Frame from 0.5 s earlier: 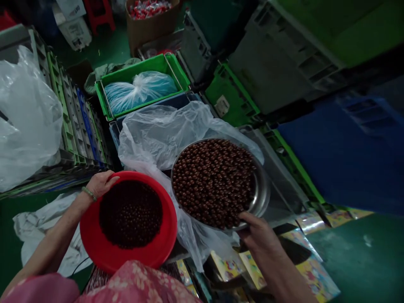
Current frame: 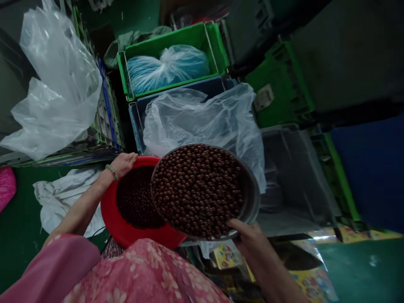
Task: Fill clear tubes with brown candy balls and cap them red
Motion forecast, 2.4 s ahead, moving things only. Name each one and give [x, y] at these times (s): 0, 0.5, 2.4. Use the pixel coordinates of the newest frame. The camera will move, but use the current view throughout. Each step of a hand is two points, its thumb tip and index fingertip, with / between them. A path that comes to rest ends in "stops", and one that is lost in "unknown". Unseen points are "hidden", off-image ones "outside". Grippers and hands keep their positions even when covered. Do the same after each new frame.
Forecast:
red plastic basin: [140, 205] [142, 200] [148, 197]
stainless steel bowl: [205, 192] [184, 191] hidden
right hand: [224, 220]/[228, 215] [202, 210]/[207, 190] unknown

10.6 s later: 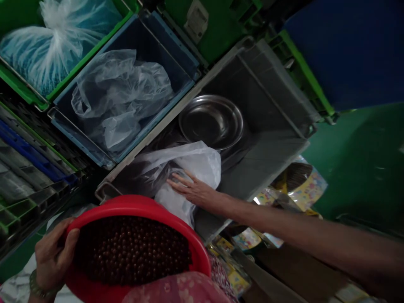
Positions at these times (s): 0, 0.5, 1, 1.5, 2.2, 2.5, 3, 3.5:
red plastic basin: [134, 251] [135, 248] [137, 248] [131, 245] hidden hidden [136, 260] [134, 257]
stainless steel bowl: [211, 123] [211, 123] [211, 123] [211, 123] [211, 123] [211, 123] [223, 115] [188, 170]
clear plastic bag of brown candy balls: [177, 177] [177, 176] [178, 175] [179, 175] [185, 172] [188, 171] [301, 236] [301, 236]

